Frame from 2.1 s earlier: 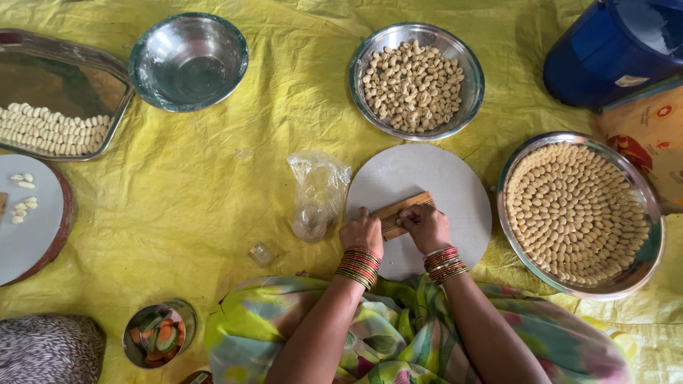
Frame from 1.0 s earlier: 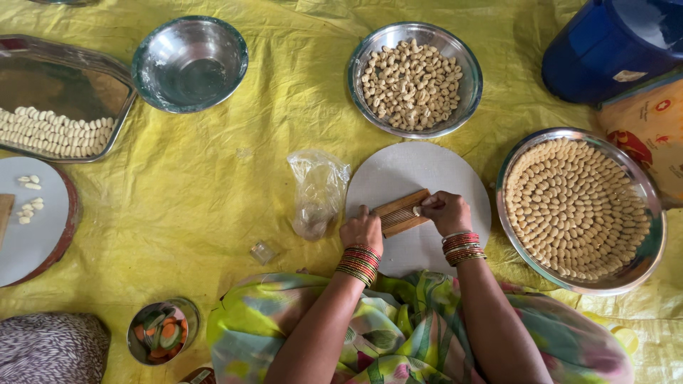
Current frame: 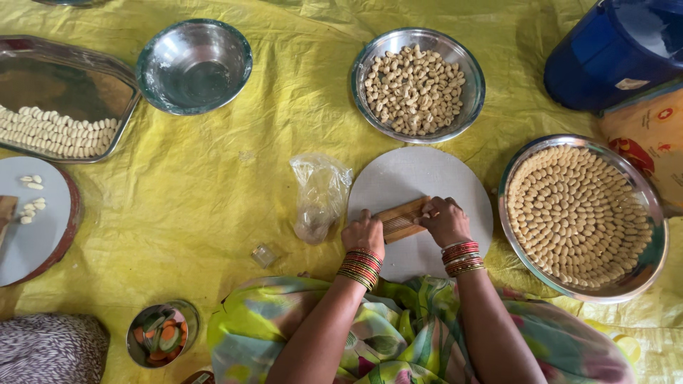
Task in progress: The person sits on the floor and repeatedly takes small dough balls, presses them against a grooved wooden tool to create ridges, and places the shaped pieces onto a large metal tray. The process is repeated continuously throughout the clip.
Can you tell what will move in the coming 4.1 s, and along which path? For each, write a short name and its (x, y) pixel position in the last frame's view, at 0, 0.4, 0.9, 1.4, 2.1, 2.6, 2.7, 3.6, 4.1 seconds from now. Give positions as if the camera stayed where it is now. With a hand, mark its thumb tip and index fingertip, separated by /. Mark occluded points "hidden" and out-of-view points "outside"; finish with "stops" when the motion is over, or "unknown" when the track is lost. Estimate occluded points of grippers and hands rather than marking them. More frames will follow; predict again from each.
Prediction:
small dough piece: (425, 215) (424, 201) (423, 182) hidden hidden hidden hidden hidden hidden
left hand: (373, 232)/(373, 228) (373, 230)/(373, 228) (372, 234)/(372, 231) (399, 219)/(387, 210) (342, 203)/(354, 185) (359, 212)/(365, 190) (358, 207)/(354, 182) (367, 237)/(366, 232) (368, 237)/(366, 231)
right hand: (419, 220)/(429, 210) (461, 183)/(459, 166) (447, 185)/(447, 173) (445, 152)/(443, 145) (374, 240)/(374, 214) (387, 227)/(373, 213) (385, 239)/(371, 227) (407, 227)/(414, 214) (401, 231)/(406, 220)

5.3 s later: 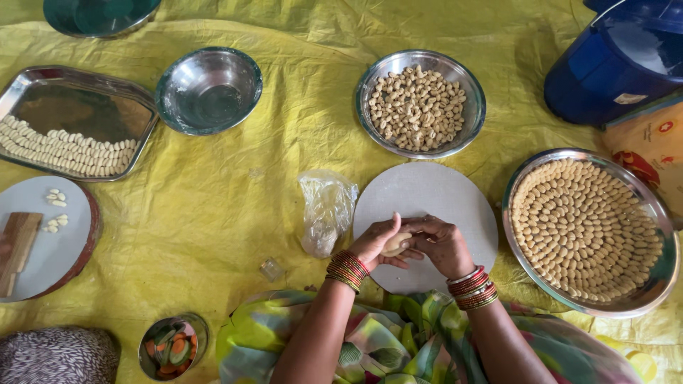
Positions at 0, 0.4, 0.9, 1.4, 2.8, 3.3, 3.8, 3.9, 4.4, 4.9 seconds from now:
grooved wooden board: hidden hidden (411, 241) (411, 241) (410, 225) stops
large dough lump: (396, 244) (399, 244) (401, 230) (392, 242) hidden hidden (381, 251) (381, 251) (376, 239) (375, 239)
small dough piece: hidden hidden hidden (424, 217) (437, 209) hidden hidden hidden (427, 210) (425, 216)
left hand: (395, 215)/(418, 224) (406, 226)/(417, 224) (412, 225)/(418, 206) (397, 227)/(406, 217) (371, 243)/(369, 233) (396, 222)/(394, 229) (396, 229)/(398, 230) (396, 228)/(399, 229) (382, 219)/(379, 225) (371, 215)/(376, 223)
right hand: (409, 242)/(402, 227) (414, 242)/(408, 230) (422, 226)/(415, 217) (429, 217)/(428, 210) (441, 207)/(437, 207) (407, 230)/(402, 220) (402, 234)/(406, 224) (404, 234)/(407, 223) (428, 214)/(430, 206) (426, 217)/(425, 214)

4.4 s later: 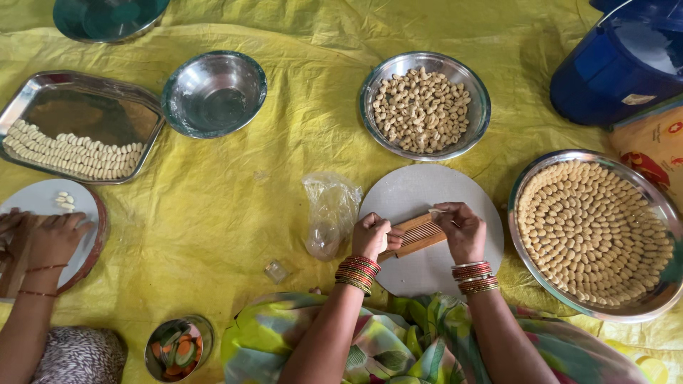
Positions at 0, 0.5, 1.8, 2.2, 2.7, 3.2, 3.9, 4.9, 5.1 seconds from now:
large dough lump: (383, 241) (382, 242) (388, 226) (377, 223) (378, 225) (388, 231) (385, 226) hidden hidden
small dough piece: (434, 212) (432, 219) (426, 219) (429, 217) (434, 215) (439, 214) (450, 206) (430, 221) (426, 224)
left hand: (389, 222)/(386, 227) (378, 218)/(383, 226) (411, 231)/(405, 214) (393, 205)/(388, 217) (390, 208)/(380, 205) (408, 218)/(396, 207) (406, 215)/(397, 233) (382, 239)/(384, 236) (384, 241)/(385, 239)
right hand: (435, 217)/(437, 209) (433, 220)/(433, 217) (427, 219)/(428, 215) (425, 221)/(421, 221) (426, 220)/(424, 219) (439, 213)/(440, 209) (449, 205)/(441, 210) (441, 215)/(441, 210) (425, 225)/(427, 220)

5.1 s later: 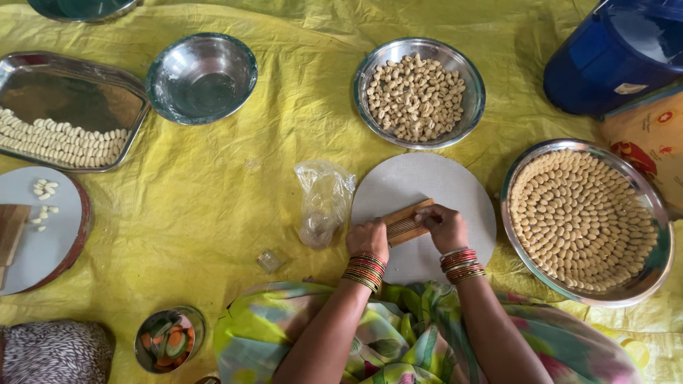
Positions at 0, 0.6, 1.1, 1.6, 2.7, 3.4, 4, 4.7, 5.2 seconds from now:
grooved wooden board: (403, 223) (402, 225) (403, 224) (405, 224) (406, 228) (410, 234) stops
left hand: (377, 235)/(378, 232) (377, 234)/(378, 234) (376, 235)/(377, 235) (377, 234)/(377, 232) (378, 238)/(378, 235) (400, 246)/(381, 231) (401, 201)/(416, 206) (412, 214)/(424, 212) (414, 217)/(413, 199)
right hand: (419, 218)/(420, 213) (409, 225)/(415, 218) (415, 222)/(422, 217) (427, 218)/(432, 214) (421, 222)/(435, 206) (479, 146)/(471, 145) (410, 240)/(406, 217) (413, 238)/(409, 229) (418, 229)/(417, 219)

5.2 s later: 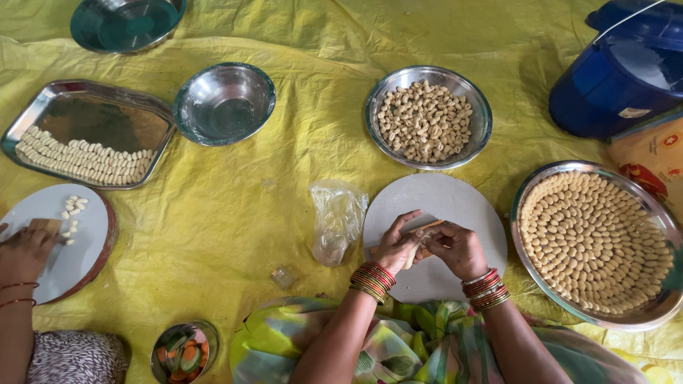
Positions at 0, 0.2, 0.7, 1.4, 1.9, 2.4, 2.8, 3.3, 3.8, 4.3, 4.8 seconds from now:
large dough lump: (410, 258) (409, 257) (402, 252) hidden hidden (401, 256) (402, 261) (400, 258) (398, 254) (396, 250) hidden
small dough piece: hidden (421, 236) (456, 221) (448, 221) (443, 226) (432, 230) (423, 233) (421, 233) (419, 233) (430, 228) (437, 224)
left hand: (422, 231)/(421, 215) (423, 232)/(424, 216) (406, 228)/(412, 219) (399, 227)/(404, 235) (405, 221)/(409, 235) (413, 230)/(410, 243) (415, 233)/(420, 241) (412, 235)/(411, 241) (392, 225)/(391, 232) (401, 230)/(402, 233) (398, 233)/(401, 241)
right hand: (426, 244)/(425, 234) (429, 240)/(428, 230) (456, 221)/(456, 214) (449, 221)/(451, 218) (449, 219)/(445, 219) (428, 233)/(426, 221) (423, 238)/(421, 225) (421, 240)/(416, 231) (422, 237)/(421, 230) (434, 230)/(434, 225) (441, 225)/(438, 222)

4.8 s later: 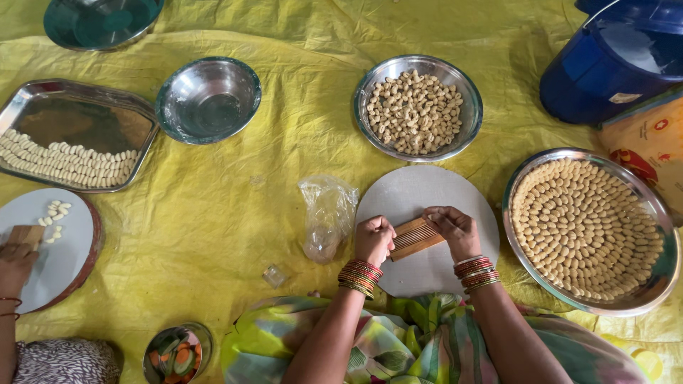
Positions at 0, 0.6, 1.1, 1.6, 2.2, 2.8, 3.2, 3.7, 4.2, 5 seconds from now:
small dough piece: (429, 218) (433, 221) (414, 232) (408, 238) (419, 231) (429, 227) (432, 226) (433, 225) (441, 216) hidden
left hand: (389, 228)/(393, 236) (401, 245)/(389, 222) (377, 253)/(376, 238) (379, 251)/(377, 240) (379, 256)/(376, 241) (379, 254)/(376, 238) (378, 253)/(376, 236) (381, 254)/(378, 238) (379, 254)/(376, 238) (401, 215)/(400, 219)
right hand: (433, 218)/(430, 215) (436, 219)/(432, 216) (415, 235)/(417, 227) (410, 236)/(411, 230) (420, 231)/(425, 225) (435, 227)/(438, 224) (441, 226)/(442, 225) (423, 229)/(438, 212) (444, 219)/(441, 213) (413, 255)/(414, 223)

